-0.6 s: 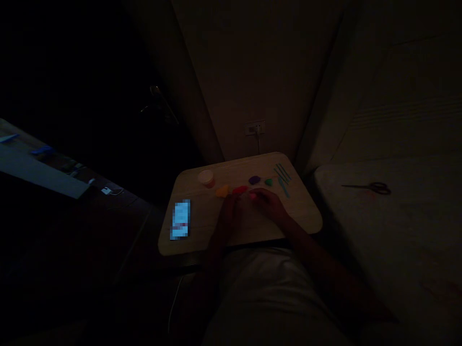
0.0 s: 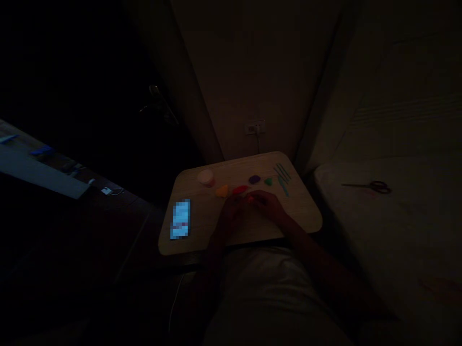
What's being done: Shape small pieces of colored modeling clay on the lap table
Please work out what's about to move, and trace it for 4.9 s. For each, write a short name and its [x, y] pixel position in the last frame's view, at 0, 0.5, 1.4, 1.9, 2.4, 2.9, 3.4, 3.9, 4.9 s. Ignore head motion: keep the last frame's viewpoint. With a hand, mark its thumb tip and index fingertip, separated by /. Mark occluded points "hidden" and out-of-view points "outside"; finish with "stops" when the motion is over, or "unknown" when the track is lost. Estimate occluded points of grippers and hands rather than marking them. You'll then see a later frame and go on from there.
left hand: [242, 209]/[249, 196] [242, 207]/[247, 201] [242, 204]/[245, 202] [242, 204]/[245, 201] [240, 205]/[244, 196] [241, 207]/[247, 201] [241, 207]/[247, 202] stops

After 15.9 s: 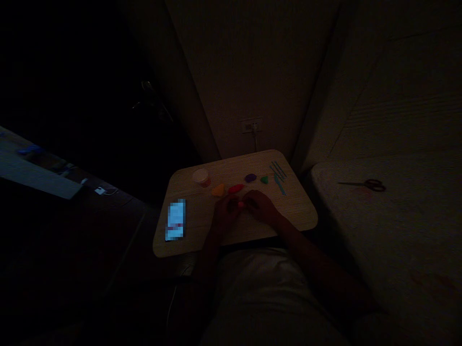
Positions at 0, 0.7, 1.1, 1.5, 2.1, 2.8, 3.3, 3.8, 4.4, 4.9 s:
right hand: [243, 204]/[243, 203] [243, 205]/[241, 204] [242, 205]/[242, 204] [246, 204]/[240, 203] [248, 207]/[234, 206] [249, 208]/[236, 208] stops

